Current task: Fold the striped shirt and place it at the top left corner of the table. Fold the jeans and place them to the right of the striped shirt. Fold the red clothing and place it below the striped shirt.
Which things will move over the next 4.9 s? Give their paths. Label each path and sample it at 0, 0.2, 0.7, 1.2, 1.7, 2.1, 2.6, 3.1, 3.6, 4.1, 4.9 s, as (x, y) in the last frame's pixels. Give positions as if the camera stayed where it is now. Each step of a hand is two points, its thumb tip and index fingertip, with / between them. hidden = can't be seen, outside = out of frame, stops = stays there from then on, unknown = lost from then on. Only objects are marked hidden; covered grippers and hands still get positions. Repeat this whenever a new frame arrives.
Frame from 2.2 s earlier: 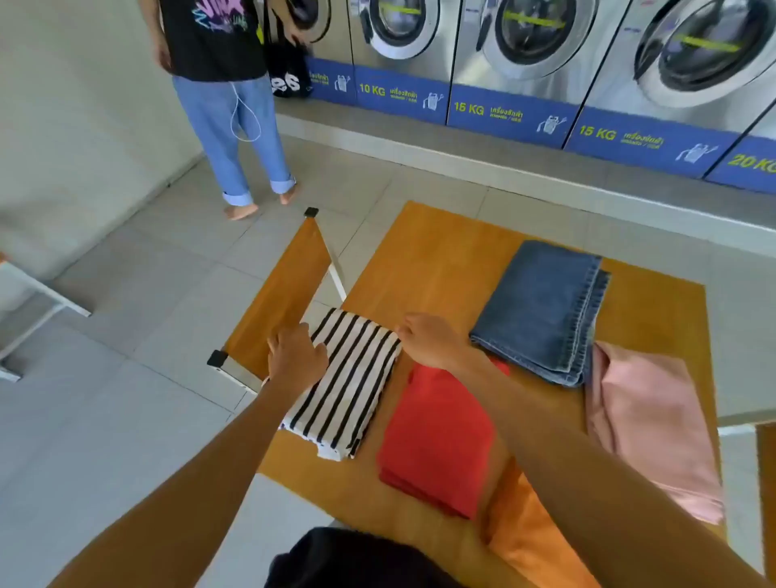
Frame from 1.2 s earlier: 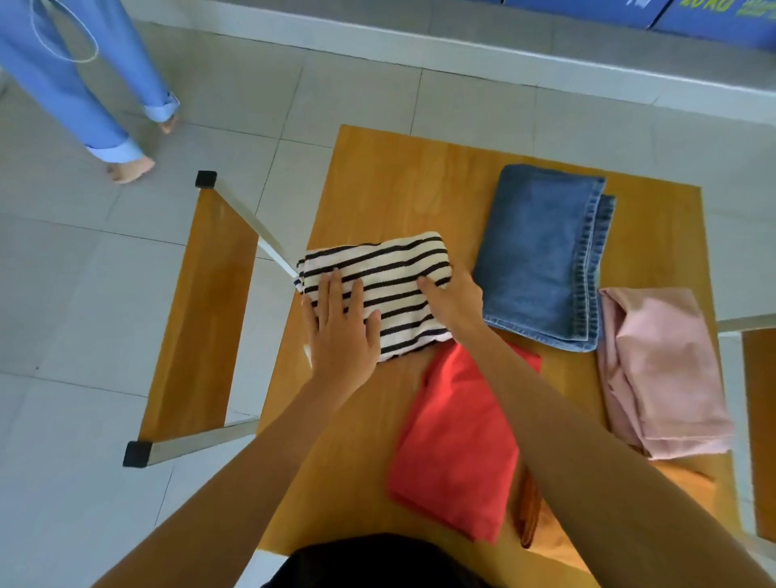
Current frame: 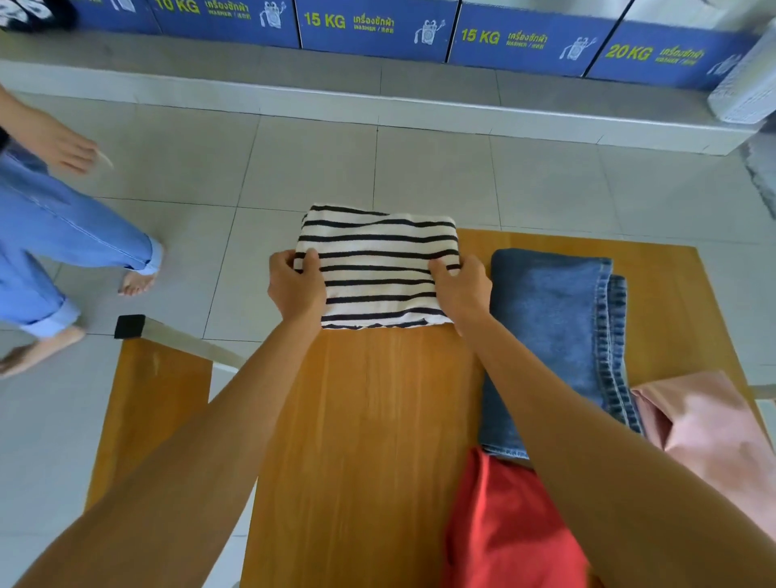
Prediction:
folded blue jeans: (559, 343) (559, 343) (559, 343) (550, 350) (583, 294) (566, 274) (574, 281) (567, 285) stops
folded red clothing: (512, 531) (512, 531) (512, 531) (512, 531) (512, 531) (512, 531) (512, 531) outside outside (410, 575) (395, 393)
left hand: (309, 251)/(298, 252) (307, 253)/(292, 253) (434, 369)/(405, 337) (532, 409)/(498, 391) (547, 255)/(531, 234) (524, 295)/(490, 245) (523, 347)/(503, 301) outside outside (324, 585)/(302, 564) (364, 447)/(327, 408)
right hand: (440, 259)/(453, 254) (445, 257)/(459, 256) (555, 336)/(559, 322) (593, 324)/(603, 343) (622, 304)/(612, 314) (584, 293)/(582, 306) (579, 309)/(567, 314) (504, 515)/(526, 467) outside/(530, 586) (489, 550)/(487, 530) (566, 449)/(563, 432)

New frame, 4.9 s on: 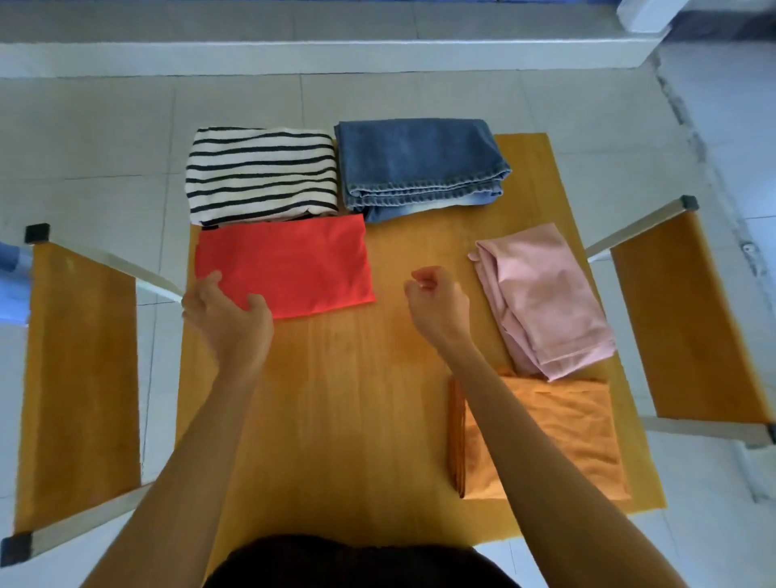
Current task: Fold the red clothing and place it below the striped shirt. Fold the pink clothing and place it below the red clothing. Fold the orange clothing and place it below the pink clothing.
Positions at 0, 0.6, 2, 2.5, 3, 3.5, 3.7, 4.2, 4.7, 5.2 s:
folded pink clothing: (542, 301) (544, 300) (283, 372) (301, 376) stops
folded orange clothing: (540, 438) (540, 438) (540, 438) (540, 438) (540, 438) (541, 445) (543, 460) (434, 494) (323, 500) (310, 494)
left hand: (251, 299)/(218, 276) (502, 235)/(491, 221) (215, 397)/(217, 398) (236, 404)/(229, 405) (348, 441)/(355, 434) (488, 425)/(452, 424) (501, 429)/(477, 462) (365, 495)/(348, 478) (227, 507)/(237, 507) (204, 503)/(203, 493)
right hand: (411, 283)/(415, 276) (597, 333)/(608, 363) (323, 348)/(333, 313) (309, 400)/(316, 356) (400, 416)/(420, 380) (606, 443)/(636, 443) (596, 431)/(614, 445) (495, 449)/(500, 436) (389, 469)/(397, 461) (373, 471)/(390, 464)

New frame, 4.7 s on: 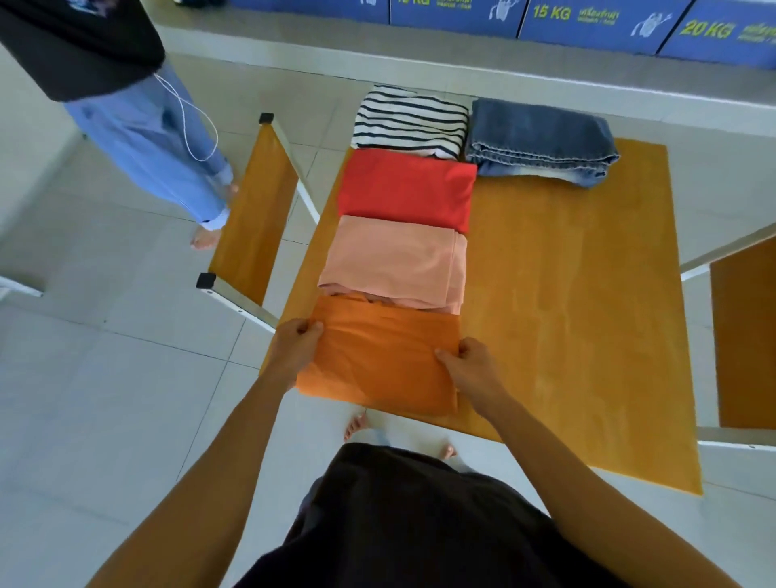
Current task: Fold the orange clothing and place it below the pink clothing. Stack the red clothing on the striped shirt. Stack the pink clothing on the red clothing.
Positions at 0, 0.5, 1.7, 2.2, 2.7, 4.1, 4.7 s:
folded red clothing: (406, 189) (406, 189) (406, 189) (407, 187) (409, 116) (409, 62) (409, 62)
left hand: (320, 319)/(323, 328) (306, 311)/(303, 315) (351, 198)/(348, 203) (369, 160)/(345, 191) (354, 100)/(355, 119) (341, 213)/(333, 220) (361, 226)/(348, 244)
right hand: (440, 344)/(447, 348) (427, 345)/(440, 350) (447, 218)/(463, 216) (445, 177)/(449, 203) (459, 120)/(460, 124) (456, 216)/(468, 225) (433, 236)/(448, 257)

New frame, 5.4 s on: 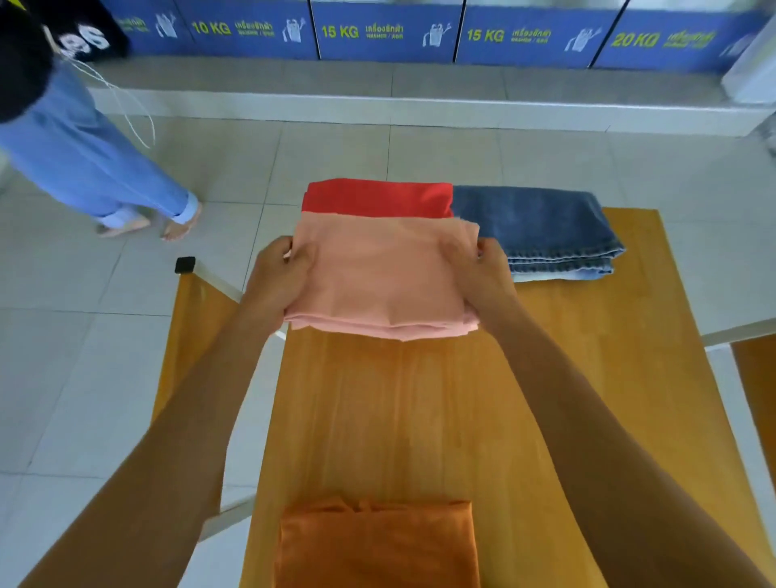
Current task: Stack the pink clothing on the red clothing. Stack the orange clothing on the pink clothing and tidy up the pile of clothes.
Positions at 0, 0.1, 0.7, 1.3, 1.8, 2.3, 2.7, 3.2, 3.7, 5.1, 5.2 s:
folded pink clothing: (382, 275) (380, 232) (380, 203) (380, 212) (373, 244) stops
folded orange clothing: (376, 546) (376, 546) (376, 546) (376, 546) (376, 546) (376, 546) (376, 546) (374, 546) (371, 465) (376, 208) (377, 205)
left hand: (310, 240)/(310, 244) (307, 196)/(307, 200) (309, 197)/(318, 176) (313, 214)/(324, 196) (308, 250)/(295, 236) (323, 424)/(320, 410) (272, 505)/(253, 501) (289, 521)/(286, 517) (285, 429)/(278, 415) (315, 165)/(306, 168) (314, 161)/(302, 161)
right hand: (449, 236)/(463, 242) (449, 188)/(460, 201) (440, 179)/(453, 178) (440, 195)/(445, 199) (446, 248)/(458, 243) (423, 393)/(430, 374) (443, 506)/(450, 480) (441, 536)/(451, 561) (448, 438)/(456, 472) (440, 183)/(443, 193) (446, 179)/(453, 185)

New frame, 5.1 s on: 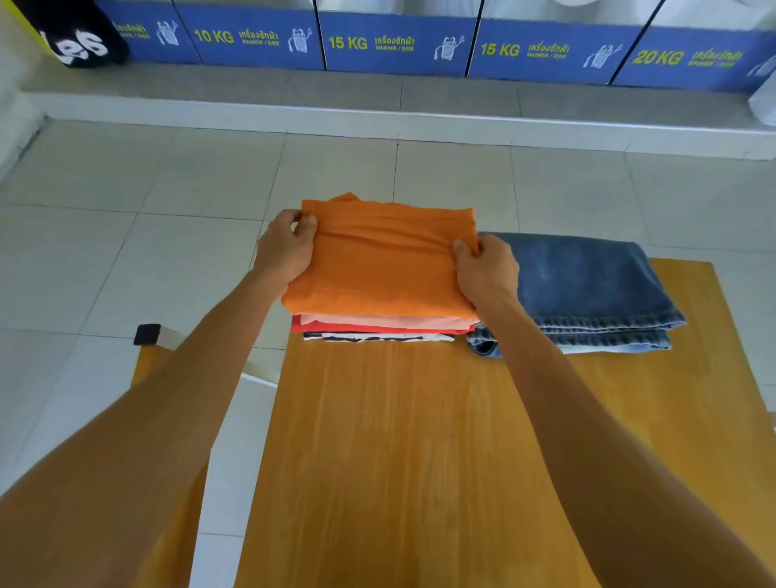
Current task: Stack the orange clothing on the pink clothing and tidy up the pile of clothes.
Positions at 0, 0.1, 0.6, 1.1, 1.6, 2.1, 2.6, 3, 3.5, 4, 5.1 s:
left hand: (312, 212)/(302, 211) (311, 208)/(298, 203) (361, 226)/(357, 204) (344, 201)/(345, 202) (353, 184)/(351, 202) (381, 229)/(385, 214) (358, 241)/(353, 207) (346, 243)/(339, 214) (338, 230)/(330, 207) (349, 201)/(350, 208) (414, 197)/(404, 212)
right hand: (462, 237)/(464, 247) (470, 233)/(476, 239) (376, 235)/(379, 214) (455, 199)/(470, 190) (453, 194)/(456, 215) (394, 209)/(390, 195) (391, 248)/(427, 213) (404, 252)/(437, 223) (407, 243)/(434, 215) (335, 256)/(368, 221) (442, 250)/(477, 229)

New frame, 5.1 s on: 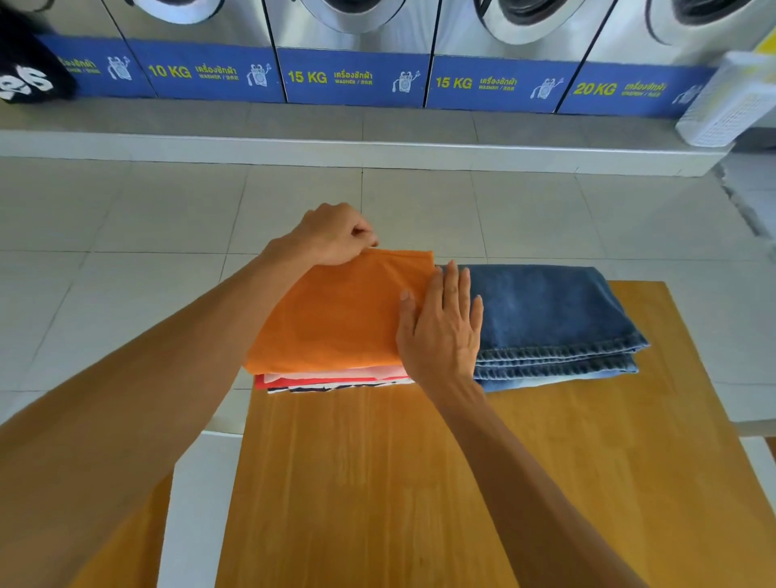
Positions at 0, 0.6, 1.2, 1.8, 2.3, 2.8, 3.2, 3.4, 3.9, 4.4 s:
left hand: (378, 236)/(369, 252) (434, 236)/(422, 248) (330, 268)/(330, 245) (301, 289)/(299, 255) (279, 268)/(272, 252) (267, 239)/(271, 257) (347, 302)/(334, 268) (348, 307)/(332, 268) (263, 286)/(246, 295) (244, 323)/(242, 326)
right hand: (409, 291)/(443, 267) (453, 338)/(445, 360) (363, 294)/(370, 267) (353, 292)/(363, 256) (301, 301)/(316, 263) (304, 305)/(329, 269) (426, 294)/(445, 317) (438, 300)/(445, 329) (413, 252)/(437, 249) (433, 242)/(435, 256)

